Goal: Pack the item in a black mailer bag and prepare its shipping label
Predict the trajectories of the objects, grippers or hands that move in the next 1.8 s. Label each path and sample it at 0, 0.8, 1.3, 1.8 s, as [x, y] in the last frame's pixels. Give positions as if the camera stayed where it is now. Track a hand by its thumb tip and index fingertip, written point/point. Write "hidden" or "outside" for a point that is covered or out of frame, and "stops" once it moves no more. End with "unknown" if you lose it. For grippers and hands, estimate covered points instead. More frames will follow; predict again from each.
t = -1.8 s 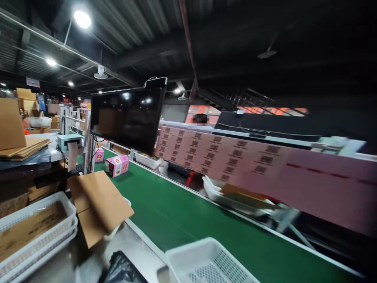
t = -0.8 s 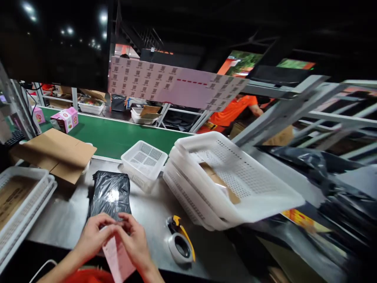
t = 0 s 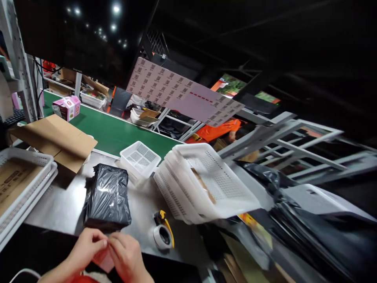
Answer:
white shipping label: [105, 256] [93, 257] [105, 249] [113, 255]
left hand: [106, 242]/[107, 246] [98, 239]/[97, 244] [108, 234]/[106, 236] [117, 239]/[112, 242]
right hand: [111, 241]/[107, 244] [97, 241]/[95, 244] [106, 235]/[102, 236] [115, 242]/[110, 243]

